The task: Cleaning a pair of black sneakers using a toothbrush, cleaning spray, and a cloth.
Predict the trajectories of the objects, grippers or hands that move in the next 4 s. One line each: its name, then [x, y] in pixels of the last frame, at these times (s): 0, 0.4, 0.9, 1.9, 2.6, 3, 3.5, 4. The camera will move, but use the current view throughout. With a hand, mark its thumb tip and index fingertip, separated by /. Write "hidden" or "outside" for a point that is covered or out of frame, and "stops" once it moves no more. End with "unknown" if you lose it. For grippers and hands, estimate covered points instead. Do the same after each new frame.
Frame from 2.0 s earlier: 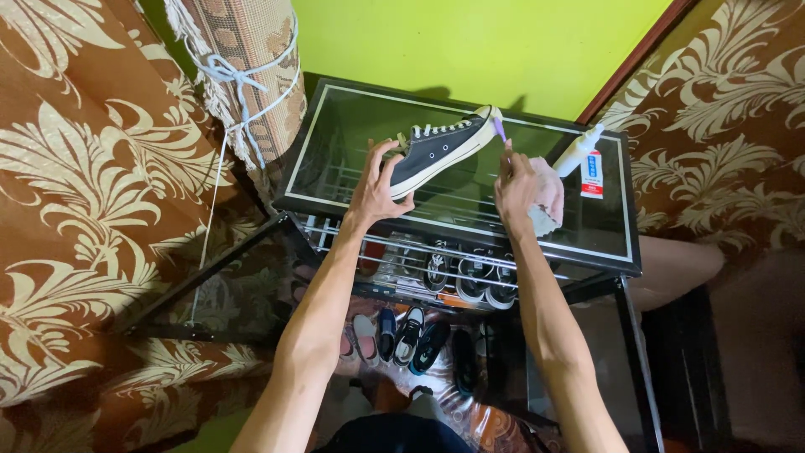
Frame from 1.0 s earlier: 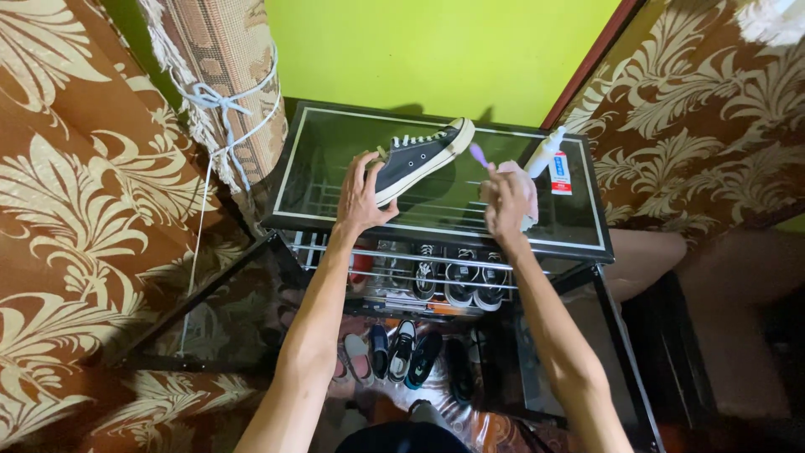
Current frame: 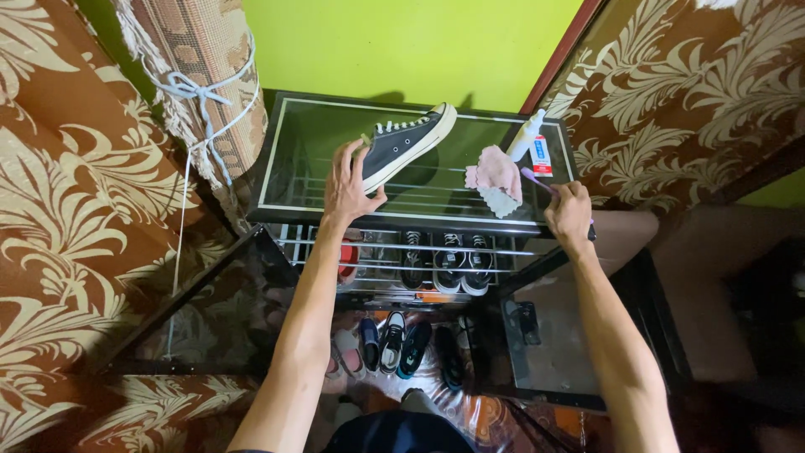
black low-top sneaker with white sole: [402, 145] [404, 145] [393, 145] [397, 149] [387, 141] [390, 146] [383, 140] [384, 141]
pink cleaning cloth: [496, 179] [496, 179] [483, 178] [433, 173] [388, 178] [405, 169] [380, 151] [370, 191]
left hand: [388, 187]/[378, 144] [382, 187]/[372, 146] [375, 184]/[358, 152] [371, 169]/[366, 172] [364, 169]/[361, 173] [363, 168]/[358, 174] [356, 166]/[353, 174] [353, 165]/[348, 175]
right hand: [526, 175]/[531, 168] [521, 178]/[529, 172] [481, 185]/[496, 170] [444, 181]/[437, 162] [403, 185]/[379, 170] [425, 174]/[410, 151] [404, 172]/[406, 166] [395, 206]/[370, 197]

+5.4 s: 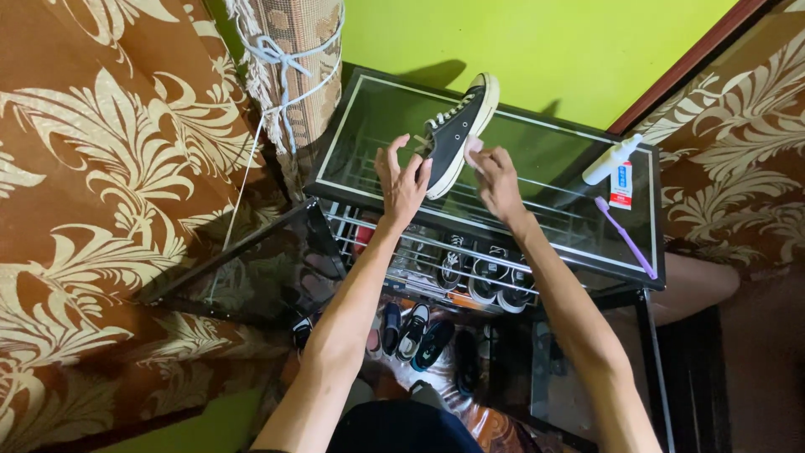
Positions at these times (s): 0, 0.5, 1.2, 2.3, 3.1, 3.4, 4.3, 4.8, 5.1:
pink cleaning cloth: [474, 151] [479, 107] [452, 130] [478, 97] [449, 160] [446, 150] [451, 140] [425, 163] [468, 114]
left hand: [436, 162]/[421, 166] [439, 164]/[421, 164] [432, 160]/[423, 161] [439, 164]/[424, 166] [426, 157]/[418, 160] [416, 155]/[412, 156] [419, 156]/[412, 159] [408, 157]/[406, 156] [410, 153]/[408, 153]
right hand: [501, 171]/[487, 141] [489, 137]/[471, 104] [475, 137]/[451, 132] [507, 121]/[480, 92] [468, 187]/[440, 165] [462, 162]/[452, 144] [469, 157]/[455, 140] [442, 191]/[432, 177] [475, 140]/[457, 122]

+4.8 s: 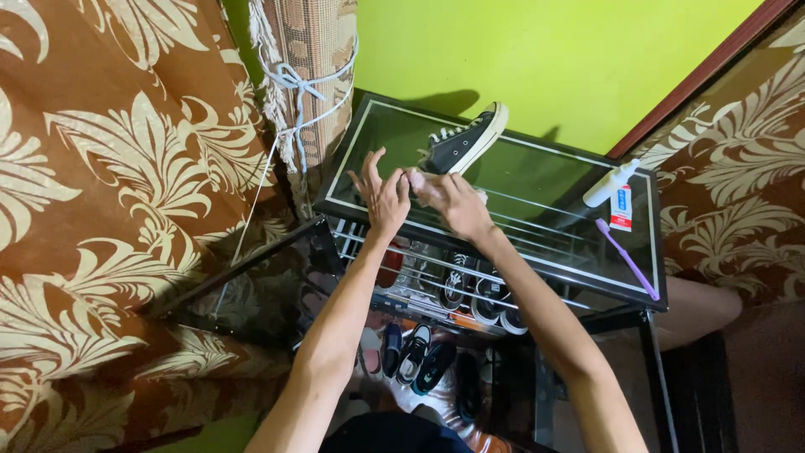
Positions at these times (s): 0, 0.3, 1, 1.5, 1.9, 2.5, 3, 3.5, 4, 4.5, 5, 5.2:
black low-top sneaker with white sole: [462, 146] [450, 155] [450, 158] [459, 175] [472, 167] [459, 173] [463, 170] [465, 169] [465, 175] [469, 172] [452, 165] [455, 165]
pink cleaning cloth: [421, 181] [462, 136] [456, 137] [493, 144] [455, 175] [519, 161] [467, 170] [464, 177] [519, 167] [524, 169] [542, 174] [532, 171]
left hand: [405, 175]/[403, 174] [407, 171]/[405, 171] [407, 171]/[404, 170] [433, 191]/[419, 180] [426, 184]/[414, 178] [426, 183]/[413, 176] [425, 181]/[414, 175] [424, 181]/[413, 173] [426, 185]/[416, 177] [444, 203]/[449, 177] [410, 161]/[403, 131] [439, 159]/[436, 133]
right hand: [438, 208]/[428, 194] [468, 160]/[452, 143] [472, 152]/[467, 150] [490, 162]/[481, 143] [463, 196]/[447, 184] [514, 192]/[507, 165] [476, 194]/[465, 171] [477, 189]/[464, 183] [526, 202]/[517, 181] [522, 205]/[519, 178] [538, 206]/[535, 176] [535, 204]/[526, 175]

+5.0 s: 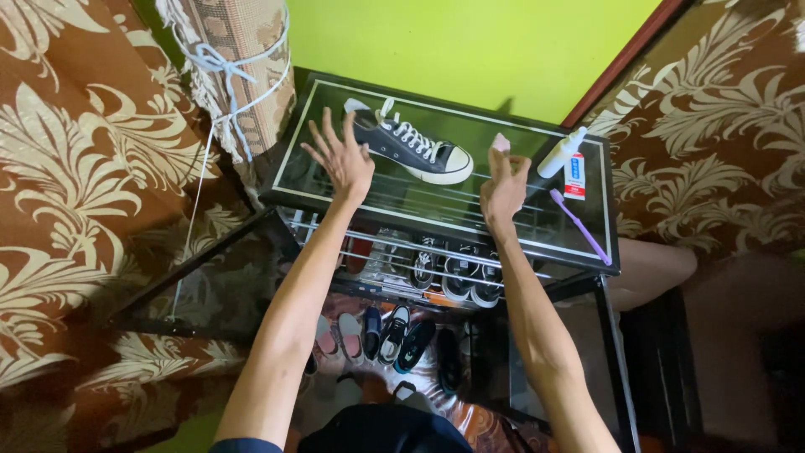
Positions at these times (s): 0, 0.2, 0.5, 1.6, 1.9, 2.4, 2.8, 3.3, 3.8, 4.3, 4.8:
pink cleaning cloth: [501, 147] [490, 145] [469, 149] [431, 180] [448, 180] [436, 171] [444, 169] [447, 169] [462, 147] [469, 151] [473, 167]
left hand: [365, 144]/[353, 112] [395, 140]/[386, 113] [419, 176]/[424, 149] [413, 172]/[425, 153] [415, 170]/[423, 155] [409, 165]/[422, 143] [412, 165]/[420, 149] [410, 164]/[418, 148] [422, 168]/[427, 150] stops
right hand: [499, 181]/[493, 150] [496, 179]/[484, 150] [479, 179]/[468, 151] [443, 197]/[426, 186] [465, 198]/[447, 192] [448, 190]/[425, 175] [456, 193]/[441, 175] [461, 188]/[440, 171] [482, 177]/[460, 141] [483, 167]/[466, 151] [475, 192]/[470, 173]

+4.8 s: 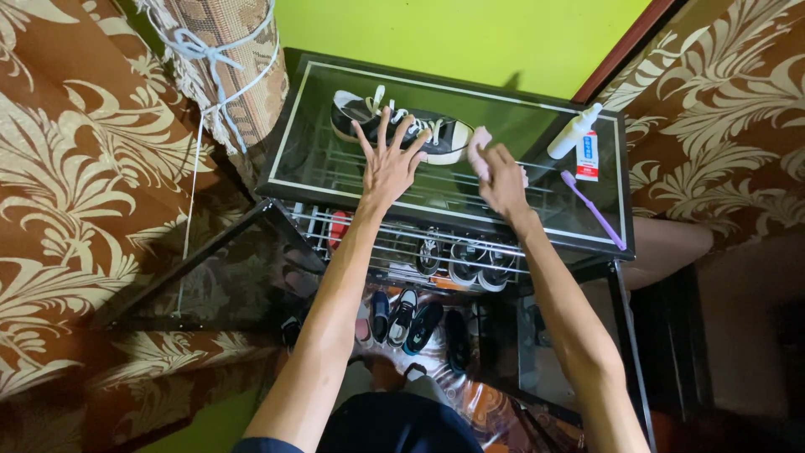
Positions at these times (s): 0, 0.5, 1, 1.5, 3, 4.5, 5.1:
black low-top sneaker with white sole: [401, 130] [405, 129] [404, 128] [406, 131] [425, 123] [447, 117] [448, 114]
pink cleaning cloth: [479, 150] [451, 166] [503, 138] [523, 199] [500, 154] [491, 153] [415, 163]
left hand: [423, 152]/[428, 134] [425, 152]/[428, 136] [424, 152]/[426, 131] [417, 140]/[413, 109] [462, 162]/[433, 117] [411, 168]/[408, 135] [401, 168]/[404, 146]
right hand: [483, 175]/[476, 156] [465, 178]/[452, 161] [507, 146]/[508, 126] [489, 165]/[484, 150] [504, 165]/[503, 143] [503, 178]/[494, 143] [434, 193]/[406, 164]

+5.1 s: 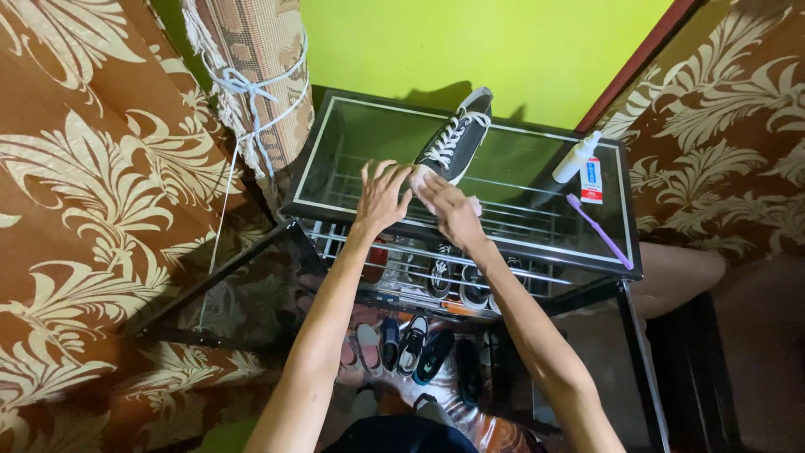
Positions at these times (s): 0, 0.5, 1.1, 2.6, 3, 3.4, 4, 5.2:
pink cleaning cloth: [424, 184] [452, 173] [436, 191] [498, 171] [500, 170] [499, 169] [495, 170] [486, 157]
left hand: [411, 190]/[414, 168] [414, 189]/[416, 169] [415, 196]/[425, 172] [426, 161]/[420, 145] [448, 191]/[446, 157] [443, 184]/[440, 155] [440, 181]/[425, 157] [431, 189]/[419, 159]
right hand: [442, 212]/[416, 185] [471, 204]/[449, 186] [456, 206]/[434, 201] [501, 191]/[499, 172] [500, 184]/[501, 170] [498, 182]/[500, 170] [499, 184]/[497, 170] [484, 182]/[485, 158]

